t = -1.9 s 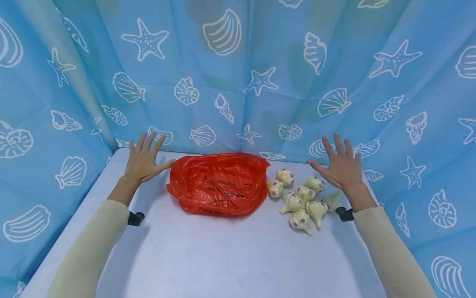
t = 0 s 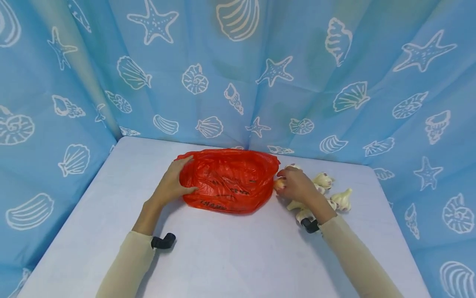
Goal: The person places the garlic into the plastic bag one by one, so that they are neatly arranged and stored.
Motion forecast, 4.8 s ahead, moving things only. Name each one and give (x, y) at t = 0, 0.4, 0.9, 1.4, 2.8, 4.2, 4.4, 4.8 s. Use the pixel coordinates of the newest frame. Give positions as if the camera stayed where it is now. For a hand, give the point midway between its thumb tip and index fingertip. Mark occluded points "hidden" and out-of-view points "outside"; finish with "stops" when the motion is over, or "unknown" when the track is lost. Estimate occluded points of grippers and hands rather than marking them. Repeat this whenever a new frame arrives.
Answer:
white garlic bulb: (280, 185) (279, 184) (280, 185) (284, 183) (283, 179) (286, 173) (286, 164) (277, 147)
right hand: (278, 184) (279, 183) (280, 184) (282, 183) (284, 177) (287, 171) (287, 163) (278, 146)

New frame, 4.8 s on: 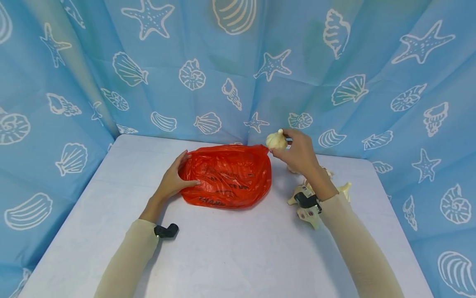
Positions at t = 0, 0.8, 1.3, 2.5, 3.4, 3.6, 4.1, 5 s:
white garlic bulb: (276, 142) (248, 117) (219, 127) (204, 158) stops
right hand: (277, 141) (249, 119) (221, 128) (208, 156) (208, 154) (209, 154) (210, 155) (218, 147)

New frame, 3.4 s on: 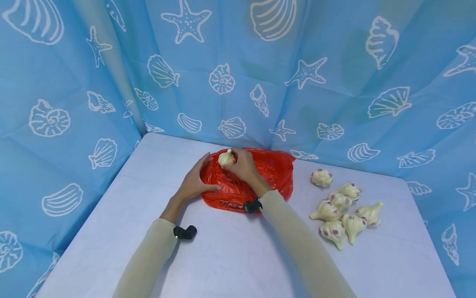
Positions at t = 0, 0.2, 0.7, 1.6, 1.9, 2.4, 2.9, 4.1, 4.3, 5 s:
right hand: (230, 158) (230, 158) (231, 159) (241, 152) (251, 142) (290, 134) (341, 146) (372, 204) (371, 208) (370, 211)

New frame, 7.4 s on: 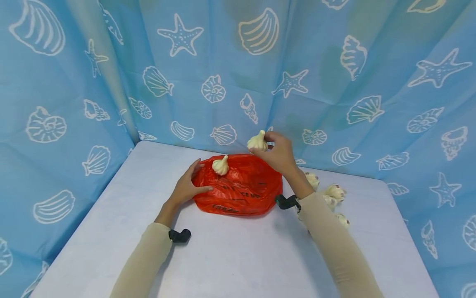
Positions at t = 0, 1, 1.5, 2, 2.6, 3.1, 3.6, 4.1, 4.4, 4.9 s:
white garlic bulb: (257, 143) (238, 164) (237, 166) stops
right hand: (258, 143) (238, 162) (239, 164) (237, 165) (236, 167) (237, 166) (243, 161) (255, 143) (276, 135) (310, 145)

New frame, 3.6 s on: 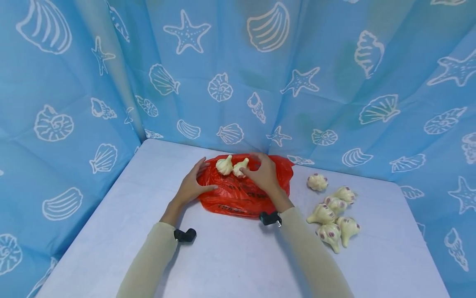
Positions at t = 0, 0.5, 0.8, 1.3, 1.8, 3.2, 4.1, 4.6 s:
white garlic bulb: (344, 195) (344, 195) (344, 195) (344, 195) (344, 195) (354, 201) (355, 190) (355, 187)
right hand: (249, 161) (262, 143) (284, 135) (319, 146) (332, 170) (348, 201) (349, 189) (351, 186)

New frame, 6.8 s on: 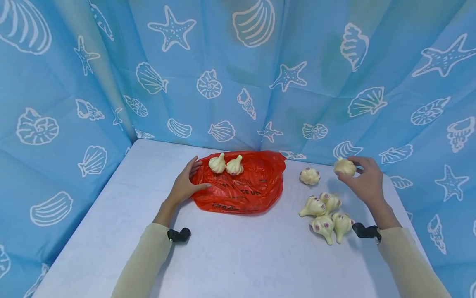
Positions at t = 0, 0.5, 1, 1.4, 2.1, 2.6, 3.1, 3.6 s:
white garlic bulb: (344, 168) (330, 155) (308, 144) (283, 139) (251, 151) (254, 162) (254, 166) (252, 166)
right hand: (341, 165) (329, 154) (307, 142) (284, 138) (254, 149) (256, 160) (256, 164) (254, 163)

